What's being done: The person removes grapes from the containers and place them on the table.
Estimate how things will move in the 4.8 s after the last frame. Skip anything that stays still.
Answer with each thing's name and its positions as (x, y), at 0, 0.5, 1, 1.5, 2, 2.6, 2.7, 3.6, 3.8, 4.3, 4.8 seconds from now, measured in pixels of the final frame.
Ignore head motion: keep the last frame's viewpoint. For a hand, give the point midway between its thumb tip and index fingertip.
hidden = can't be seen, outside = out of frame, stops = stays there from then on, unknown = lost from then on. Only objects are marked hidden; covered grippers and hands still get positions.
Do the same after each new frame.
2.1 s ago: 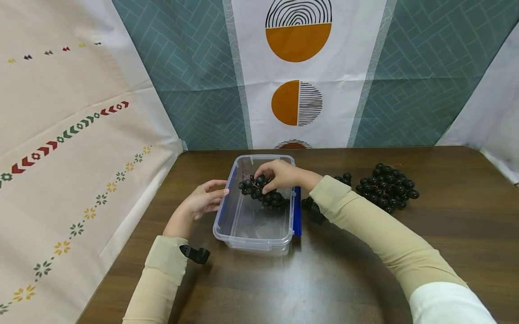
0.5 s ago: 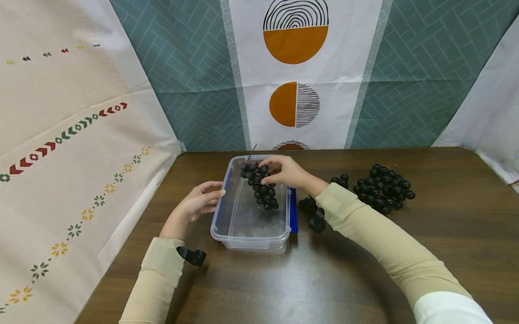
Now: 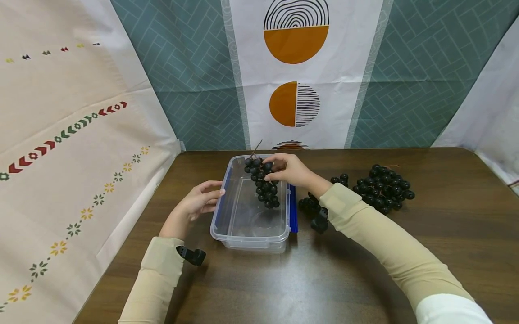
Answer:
bunch of black grapes: (263, 180) (267, 177) (271, 173) (275, 171) (276, 169) (281, 164) (281, 164) (294, 168) (297, 170) (306, 176) (321, 180)
right hand: (262, 170) (266, 167) (271, 163) (275, 160) (278, 157) (284, 151) (285, 150) (297, 154) (301, 156) (308, 160) (323, 165)

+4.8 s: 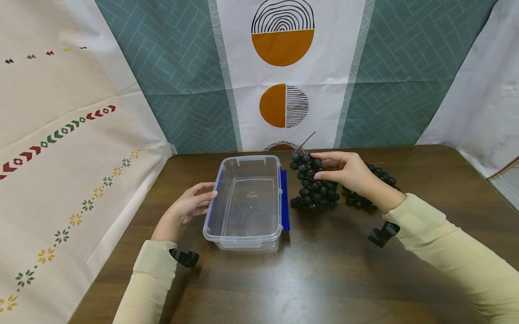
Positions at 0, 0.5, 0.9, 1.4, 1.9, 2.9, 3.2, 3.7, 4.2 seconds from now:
bunch of black grapes: (311, 178) (324, 184) (332, 189) (347, 194) (360, 195) (366, 206) (366, 211) (363, 216) (358, 221)
right hand: (312, 164) (325, 169) (333, 174) (349, 179) (363, 182) (367, 195) (363, 198) (356, 202) (349, 208)

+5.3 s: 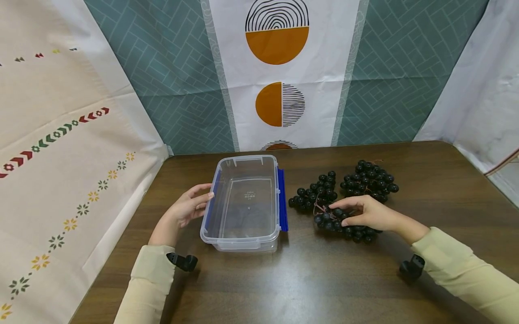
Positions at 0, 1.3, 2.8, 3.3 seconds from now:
right hand: (334, 216) (329, 218) (337, 211) (342, 204)

